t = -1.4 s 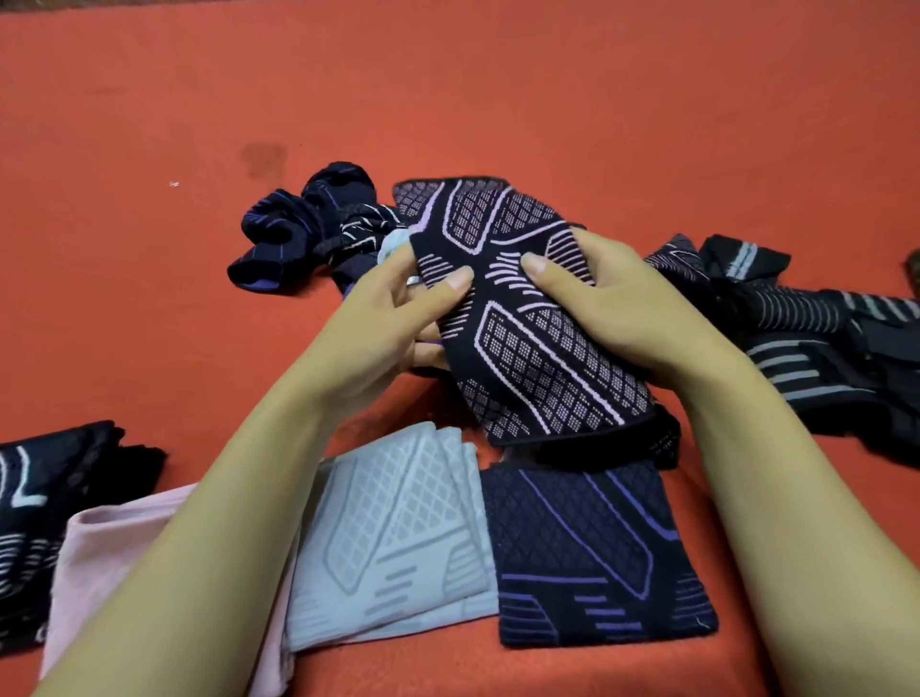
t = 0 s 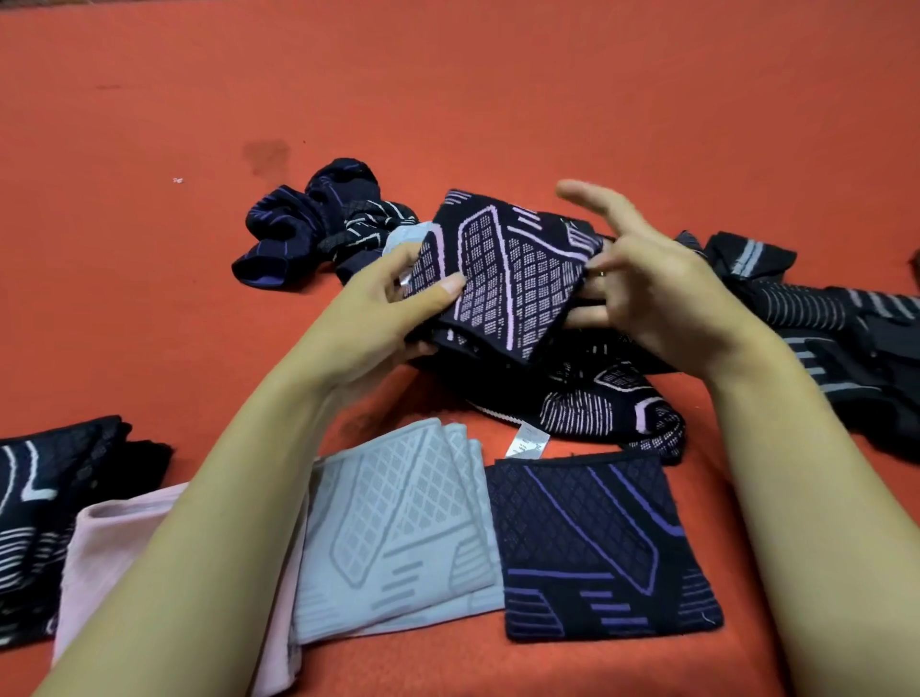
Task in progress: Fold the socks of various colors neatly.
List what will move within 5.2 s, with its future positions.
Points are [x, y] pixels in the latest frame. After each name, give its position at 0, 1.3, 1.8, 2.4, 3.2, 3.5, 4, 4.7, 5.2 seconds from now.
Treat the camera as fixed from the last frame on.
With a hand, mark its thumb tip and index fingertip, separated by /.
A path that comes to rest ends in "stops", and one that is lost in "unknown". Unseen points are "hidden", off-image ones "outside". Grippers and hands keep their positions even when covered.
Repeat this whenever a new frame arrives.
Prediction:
black sock with pink pattern: [503, 276] [505, 312] [509, 307] [502, 280] [515, 288] [578, 311] outside [760, 540] [724, 540]
black sock with pink pattern: [589, 402] [589, 402] [589, 402] [589, 402] [589, 402] [589, 402] [589, 402] [601, 404] [541, 321]
left hand: [458, 287]/[463, 267] [444, 282]/[435, 288] [477, 304]/[486, 292] [465, 270]/[472, 252] [509, 312]/[519, 297] [536, 329]/[542, 359] [552, 382]/[558, 402] [553, 426]/[576, 394] [514, 310]/[504, 282]
right hand: [588, 257]/[547, 206] [561, 226]/[533, 244] [566, 227]/[568, 260] [539, 242]/[546, 291] [540, 261]/[523, 274] [615, 285]/[583, 287] outside [808, 504]/[695, 487] [554, 302]/[533, 303]

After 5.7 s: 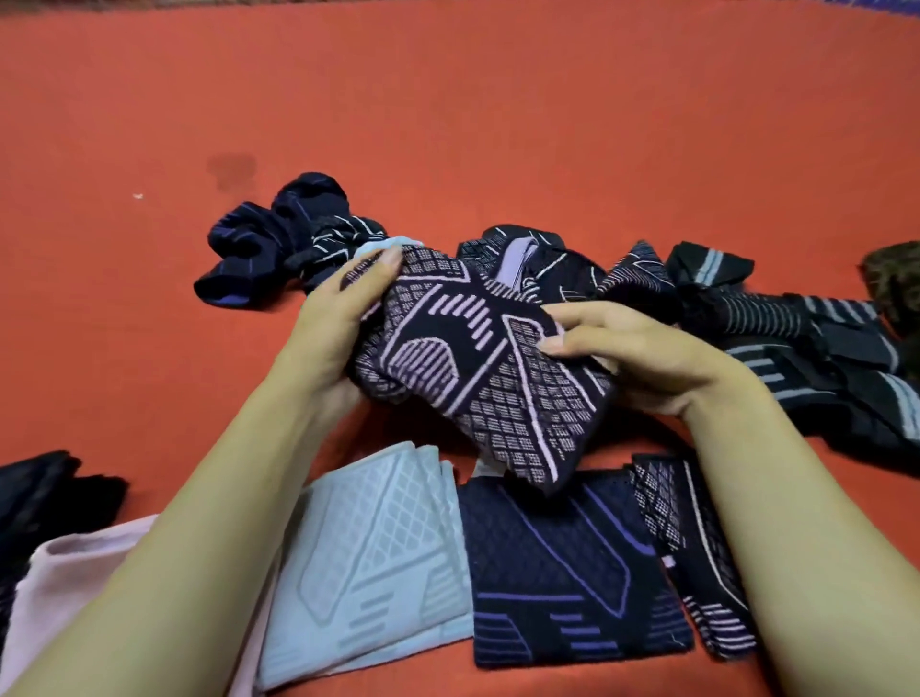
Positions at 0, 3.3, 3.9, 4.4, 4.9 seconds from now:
black sock with pink pattern: [477, 356] hidden hidden [481, 244] [466, 314]

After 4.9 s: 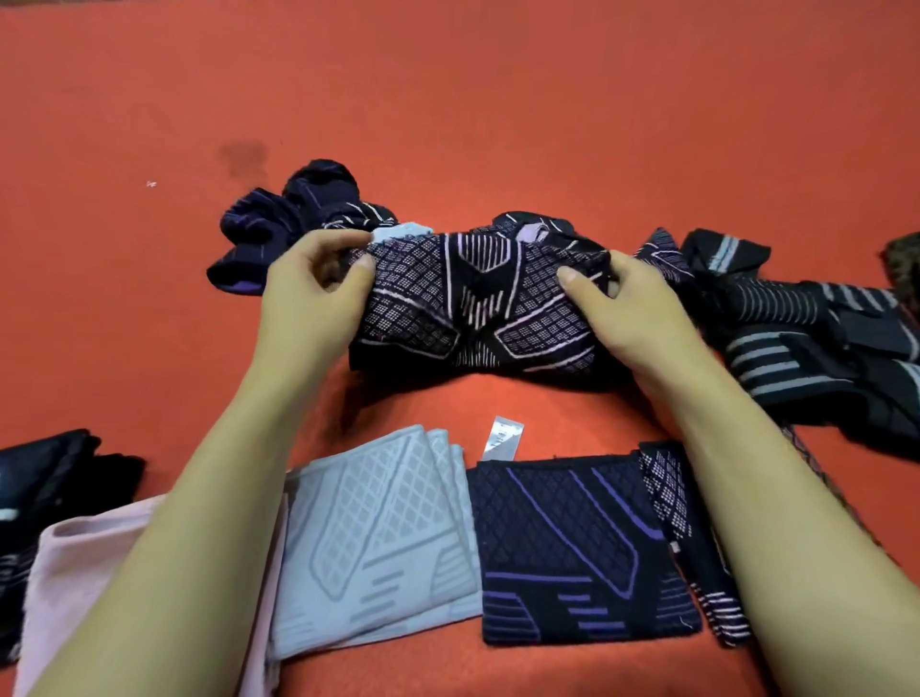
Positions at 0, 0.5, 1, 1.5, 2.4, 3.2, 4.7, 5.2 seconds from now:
black sock with pink pattern: [477, 299] [505, 331] [460, 294] [491, 318] [491, 337] [497, 333] [488, 286] [499, 273]
left hand: [370, 256]/[375, 237] [443, 279]/[450, 273] [406, 222]/[424, 235] [437, 255]/[444, 277] [489, 305]/[489, 277] [484, 282]/[491, 297] [498, 301]/[449, 267] [447, 286]/[491, 279]
right hand: [558, 266]/[556, 276] [562, 239]/[554, 273] [569, 228]/[497, 277] [520, 280]/[515, 221] [501, 305]/[500, 286] [524, 283]/[513, 234] [525, 266]/[523, 273] [542, 236]/[553, 286]

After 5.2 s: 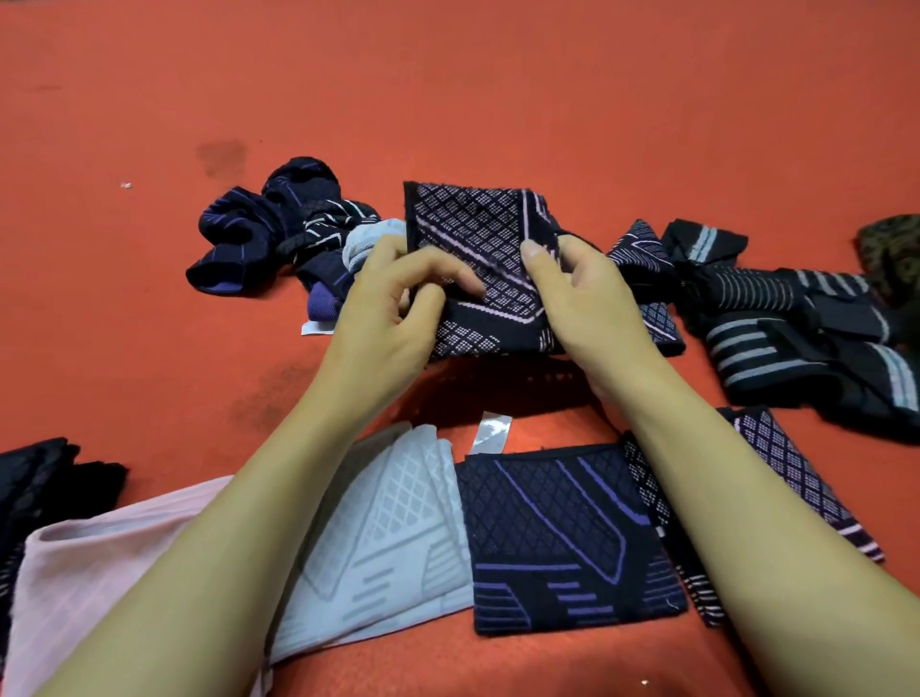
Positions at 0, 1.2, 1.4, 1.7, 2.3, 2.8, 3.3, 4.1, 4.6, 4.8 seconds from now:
black sock with pink pattern: [482, 267] [748, 381] [766, 467] [783, 501] [702, 514] stops
black sock with pink pattern: [644, 280] [644, 280] [644, 280] [644, 280] [644, 280] [643, 283] [603, 222] [474, 325] [467, 305] [470, 308]
left hand: [430, 282]/[474, 274] [508, 381]/[522, 367] [498, 374]/[515, 372] [495, 374]/[510, 375] [490, 377]/[505, 382] [484, 368]/[501, 373] [490, 327]/[507, 321] [459, 295]/[464, 260] [444, 286]/[436, 226] [451, 286]/[425, 211]
right hand: [524, 229]/[536, 279] [802, 436]/[776, 374] [816, 539]/[790, 475] [846, 565]/[816, 510] [788, 541]/[761, 543] [578, 265]/[589, 221] [637, 214]/[631, 185] [513, 294]/[496, 249] [519, 285]/[510, 262] [521, 289]/[500, 291]

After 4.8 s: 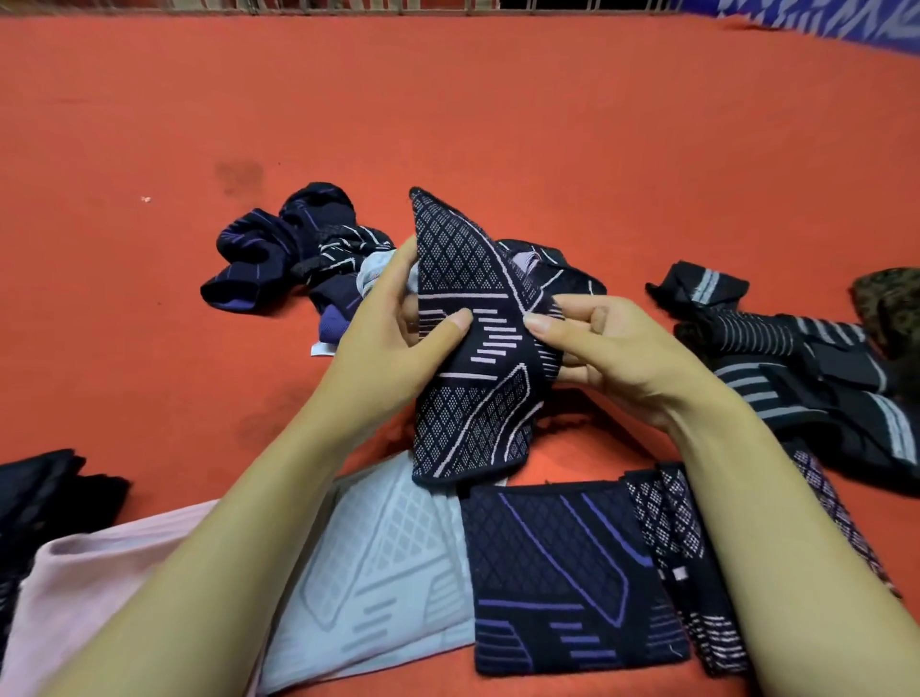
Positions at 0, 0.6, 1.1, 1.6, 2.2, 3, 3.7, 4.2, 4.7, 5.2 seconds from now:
black sock with pink pattern: [482, 339] [479, 348] [512, 312] [525, 348] [539, 340] [519, 302] [502, 313] [508, 307] [501, 319] [498, 340]
left hand: [463, 316]/[442, 243] [438, 280]/[447, 269] [476, 307]/[454, 260] [454, 289]/[457, 344] [502, 338]/[516, 387] [440, 326]/[447, 305] [437, 309]/[446, 302] [448, 330]/[476, 305] [469, 317]/[432, 265] [470, 327]/[453, 266]
right hand: [532, 323]/[510, 323] [528, 311]/[539, 325] [551, 288]/[538, 271] [548, 294]/[528, 309] [567, 262]/[541, 279] [525, 312]/[521, 300] [515, 318]/[507, 333] [532, 312]/[522, 292] [532, 343]/[520, 292] [528, 322]/[519, 307]

